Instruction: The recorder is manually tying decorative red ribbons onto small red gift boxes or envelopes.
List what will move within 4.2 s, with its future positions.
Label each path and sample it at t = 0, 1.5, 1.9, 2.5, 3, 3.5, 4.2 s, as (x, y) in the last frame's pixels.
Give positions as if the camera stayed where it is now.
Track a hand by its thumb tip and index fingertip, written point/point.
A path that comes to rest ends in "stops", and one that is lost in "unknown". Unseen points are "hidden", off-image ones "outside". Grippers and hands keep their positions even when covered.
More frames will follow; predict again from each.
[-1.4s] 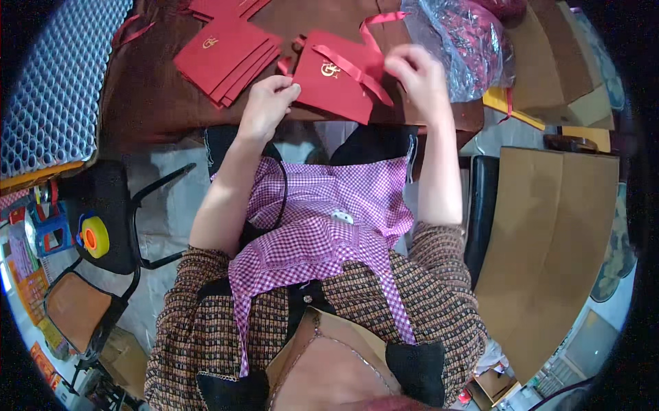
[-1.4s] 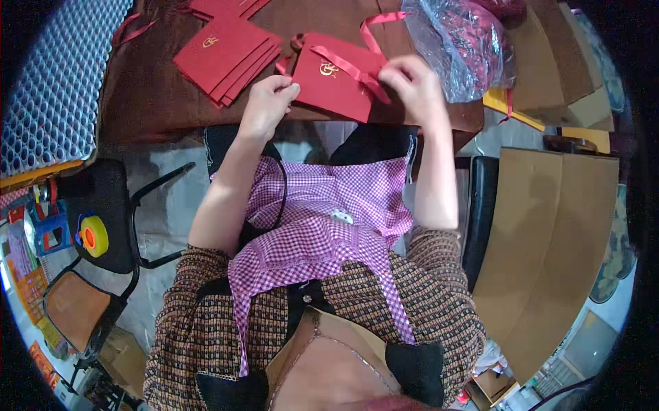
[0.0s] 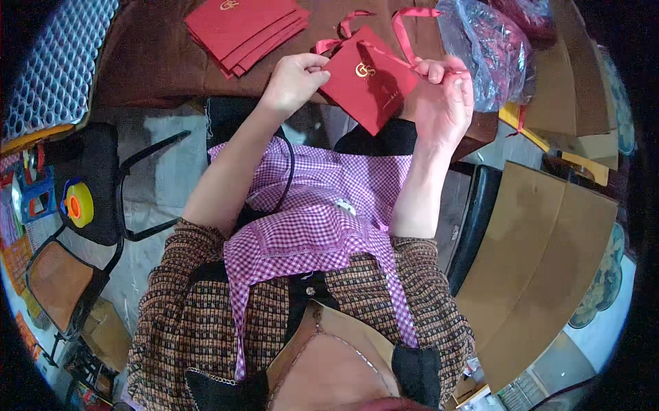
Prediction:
red paper gift bag with gold logo: (369, 80) (373, 64) (378, 58) (368, 99) (371, 114) (365, 129) (364, 113)
red satin ribbon: (396, 58) (369, 50) (360, 46) (361, 83) (356, 101) (360, 119) (360, 119)
left hand: (331, 75)/(328, 63) (336, 76)/(334, 60) (339, 77)/(342, 61) (343, 84)/(354, 70) (349, 101)/(349, 90) (353, 113)/(358, 103) (347, 90)/(352, 60)
right hand: (457, 83)/(449, 62) (352, 78)/(353, 75) (351, 76)/(354, 73) (381, 76)/(379, 70) (377, 84)/(372, 80) (362, 108)/(352, 102) (382, 100)/(374, 95)

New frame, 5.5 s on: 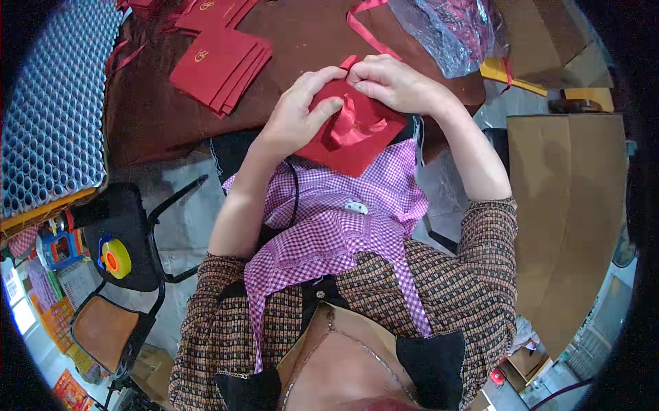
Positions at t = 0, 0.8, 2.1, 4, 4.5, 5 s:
red paper gift bag with gold logo: (348, 128) (350, 161) (348, 141) (367, 95) (365, 103) (350, 125)
red satin ribbon: (348, 123) (353, 107) (340, 93) (357, 105) (311, 84) (351, 47)
left hand: (338, 101)/(340, 71) (341, 118)/(343, 109) (329, 105)/(321, 64) (265, 80)/(284, 66) (260, 61)/(249, 38) (349, 51)/(353, 58)
right hand: (357, 88)/(354, 84) (381, 67)/(380, 68) (336, 72)/(340, 75) (398, 115)/(392, 97) (394, 99)/(392, 87) (368, 101)/(355, 77)

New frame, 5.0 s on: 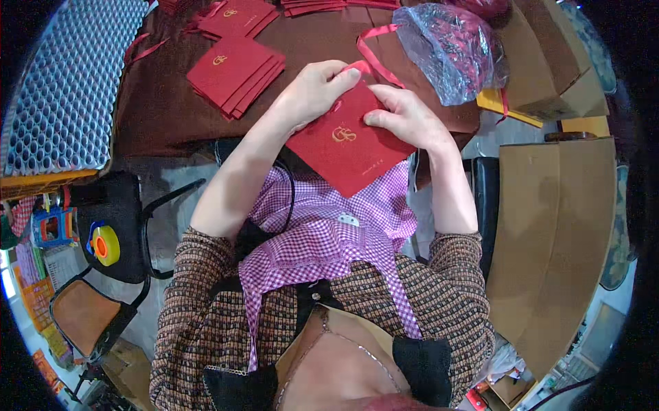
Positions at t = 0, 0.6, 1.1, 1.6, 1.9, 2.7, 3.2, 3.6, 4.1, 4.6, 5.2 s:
red paper gift bag with gold logo: (348, 139) (353, 95) outside (223, 10) (228, 15) stops
red satin ribbon: (356, 70) (352, 30) (247, 5) (204, 4) (192, 28) stops
red paper gift bag with gold logo: (230, 70) (230, 70) (230, 70) (230, 70) (230, 70) (230, 70) (238, 72) (261, 63) (324, 117) (321, 120) (318, 121)
red satin ribbon: (366, 49) (366, 49) (366, 49) (366, 49) (366, 49) (366, 46) (368, 40) (363, 66) (397, 73) (381, 88) (383, 90)
left hand: (354, 74)/(357, 80) (295, 64)/(287, 49) outside (200, 12)/(192, 7) (225, 23)/(212, 9) (219, 44)/(211, 42) (226, 54)/(212, 50) (241, 52)/(235, 53) (298, 102)/(300, 92) (309, 101)/(311, 89) (309, 96)/(311, 93)
right hand: (367, 121)/(357, 98) (383, 72)/(366, 50) outside outside (258, 8)/(264, 2) (362, 40)/(366, 37) (344, 56)/(348, 53) (387, 71)/(382, 66) (350, 69)/(352, 64) (334, 88)/(334, 83) (324, 104)/(327, 98)

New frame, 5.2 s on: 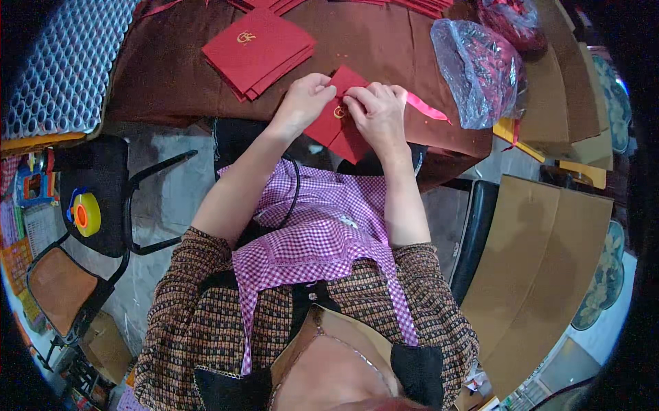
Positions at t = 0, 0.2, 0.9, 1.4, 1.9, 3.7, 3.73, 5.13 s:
red paper gift bag with gold logo: (340, 117) (337, 121) (332, 120) (331, 123) (333, 128) (351, 132) (350, 133) (357, 118)
red satin ribbon: (414, 101) (418, 107) (403, 105) (401, 102) (395, 105) (437, 117) (440, 117) (384, 96)
left hand: (332, 87)/(334, 84) (331, 88)/(331, 86) (327, 93)/(329, 81) (328, 92)/(332, 81) (328, 94)/(330, 79) (331, 91)/(331, 90) (332, 93)/(332, 92) (326, 99)/(322, 94)
right hand: (348, 100)/(353, 95) (341, 102)/(346, 91) (347, 91)/(350, 88) (344, 88)/(346, 86) (339, 88)/(340, 86) (349, 85)/(344, 79) (351, 85)/(345, 79) (436, 81)/(434, 73)

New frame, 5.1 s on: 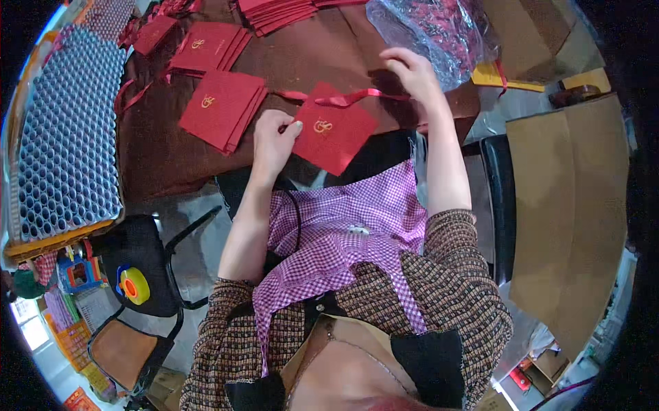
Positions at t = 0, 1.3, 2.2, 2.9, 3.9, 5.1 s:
red paper gift bag with gold logo: (333, 129) (334, 115) (342, 116) (341, 116) (340, 109) (346, 107)
red satin ribbon: (348, 99) (343, 75) (340, 82) stops
left hand: (297, 125)/(292, 122) (306, 105)/(304, 100) (304, 124)/(303, 110) stops
right hand: (389, 62)/(385, 55) (333, 101)/(325, 97) (324, 110)/(325, 105) (320, 118)/(322, 114) (320, 121)/(321, 119) (314, 123)/(316, 121)

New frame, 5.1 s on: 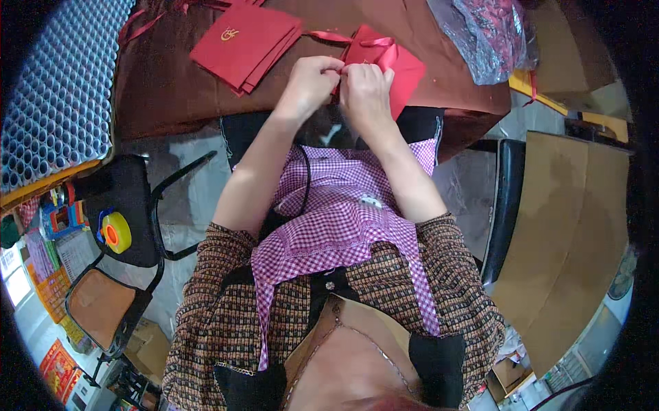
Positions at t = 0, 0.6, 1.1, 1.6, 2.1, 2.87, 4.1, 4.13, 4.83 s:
red paper gift bag with gold logo: (383, 70) (378, 99) (415, 139) (406, 162) (398, 171) (410, 174) (417, 170) (417, 169) (409, 110)
red satin ribbon: (379, 43) (374, 93) (413, 158) (407, 180) (398, 188) (411, 143) (435, 134) (437, 132) hidden
left hand: (334, 74)/(337, 62) (346, 74)/(358, 69) (397, 120)/(407, 114) (395, 138)/(404, 137) (386, 144)/(387, 141) (388, 154)/(389, 150) (392, 166)/(394, 159) (392, 165)/(394, 158) (359, 74)/(375, 68)
right hand: (346, 78)/(349, 76) (394, 51)/(385, 42) (415, 115)/(400, 107) (406, 144)/(399, 137) (399, 149)/(391, 145) (440, 133)/(440, 139) (443, 123)/(439, 129) (444, 124)/(440, 128) (418, 149)/(423, 118)

